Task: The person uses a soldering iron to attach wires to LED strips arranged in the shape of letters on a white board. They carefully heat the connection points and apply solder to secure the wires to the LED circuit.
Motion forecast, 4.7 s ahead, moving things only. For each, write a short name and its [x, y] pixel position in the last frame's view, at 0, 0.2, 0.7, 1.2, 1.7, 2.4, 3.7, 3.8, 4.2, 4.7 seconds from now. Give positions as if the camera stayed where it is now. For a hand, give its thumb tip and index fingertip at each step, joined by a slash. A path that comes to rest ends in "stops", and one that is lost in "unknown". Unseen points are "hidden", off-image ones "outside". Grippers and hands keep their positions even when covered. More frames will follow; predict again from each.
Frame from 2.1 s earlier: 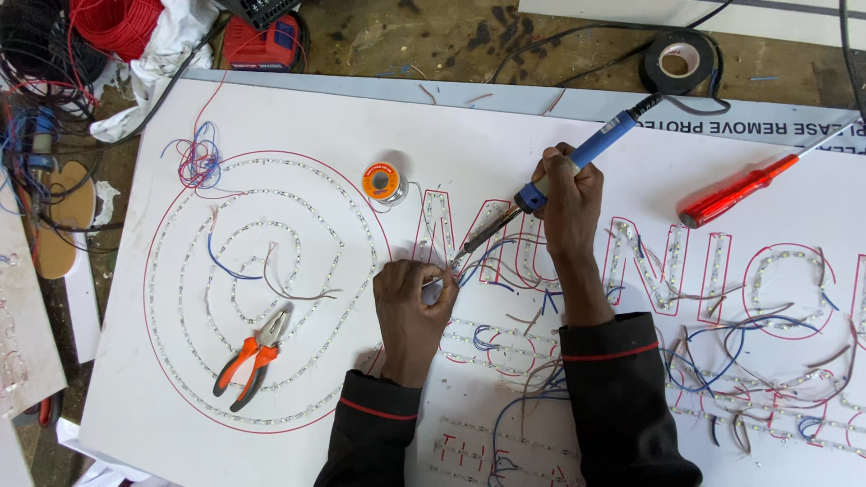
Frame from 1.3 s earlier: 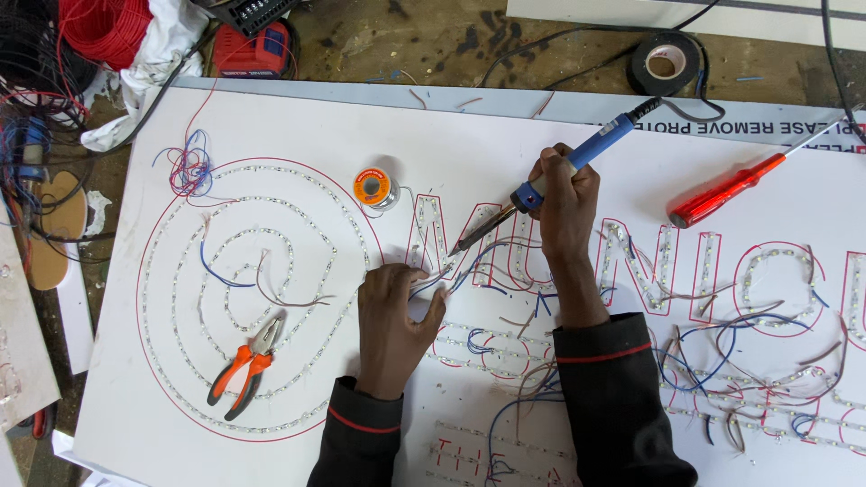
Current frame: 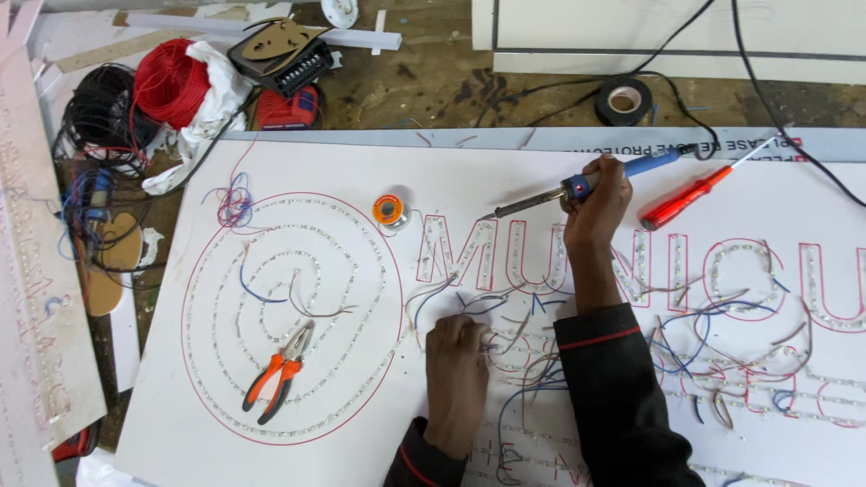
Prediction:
blue soldering iron: [590, 183] [597, 183] [729, 130] [673, 166] [661, 195] [643, 201] [626, 197] [620, 200] [612, 203] [609, 206]
short thin pinkish wire: hidden hidden hidden hidden [492, 275] [505, 275] [505, 275] [506, 275] [507, 285] [511, 283]
left hand: [472, 355]/[487, 335] [474, 355]/[482, 312] [499, 349]/[504, 342] [446, 248]/[444, 260] [497, 277]/[491, 271] [511, 273]/[506, 269] [508, 275]/[505, 271] [506, 277]/[507, 273] [508, 286]/[508, 283] [510, 284]/[510, 286]
right hand: [606, 158]/[591, 177] [609, 159]/[596, 175] [778, 94]/[744, 120] [697, 133]/[676, 158] [667, 165]/[667, 184] [641, 174]/[643, 194] [623, 170]/[623, 189] [617, 173]/[618, 193] [605, 177]/[604, 199] [599, 178]/[599, 200]

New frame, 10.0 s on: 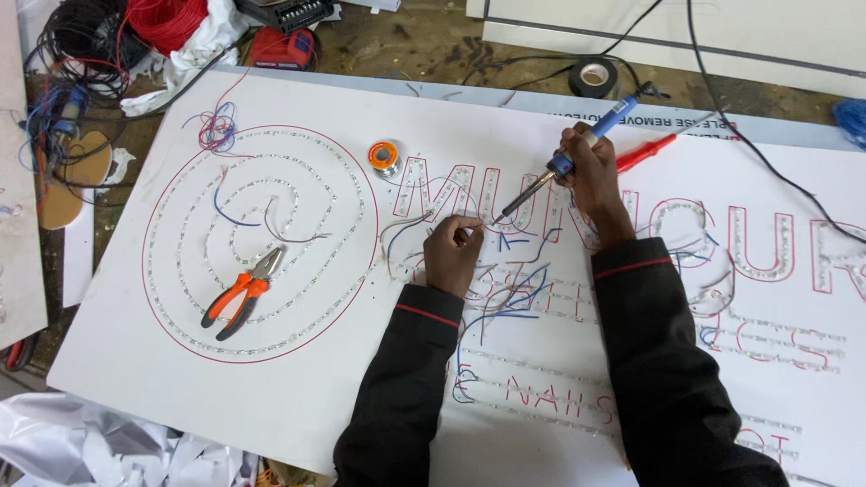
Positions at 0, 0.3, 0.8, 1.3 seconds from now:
blue soldering iron: [570, 156] [579, 151] [606, 141] [666, 276]
left hand: [478, 230]/[477, 225] [477, 223]/[478, 218] [478, 225]/[470, 209] outside/[565, 437]
right hand: [565, 127]/[567, 147] [582, 117]/[575, 139] [623, 106]/[602, 127] [690, 252]/[664, 268]

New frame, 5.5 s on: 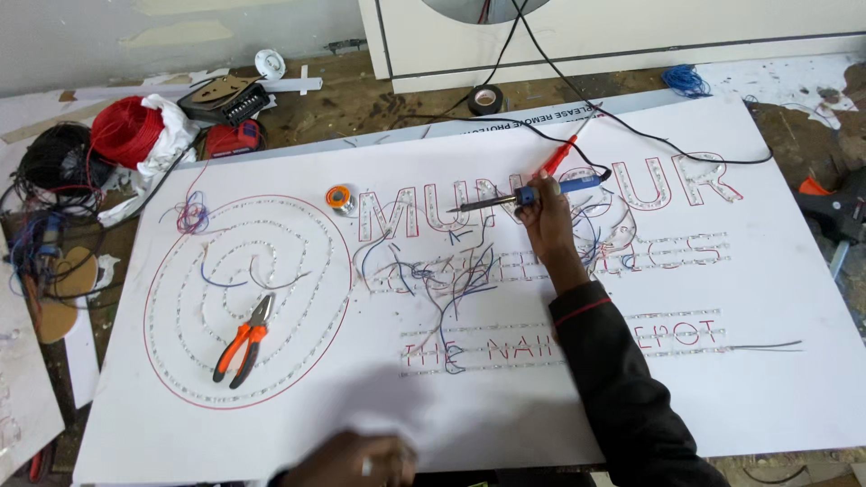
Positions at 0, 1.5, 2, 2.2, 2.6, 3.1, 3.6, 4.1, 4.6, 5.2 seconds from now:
blue soldering iron: [533, 193] [535, 210] [535, 211] [532, 210] [521, 210] stops
left hand: [405, 478]/[412, 469] [447, 235]/[449, 239] [452, 237]/[451, 240] stops
right hand: [540, 172]/[538, 187] [535, 186]/[533, 203] [535, 184]/[533, 201] [528, 187]/[527, 203] [514, 187]/[514, 205] [514, 187]/[514, 205] [510, 189]/[510, 209] stops

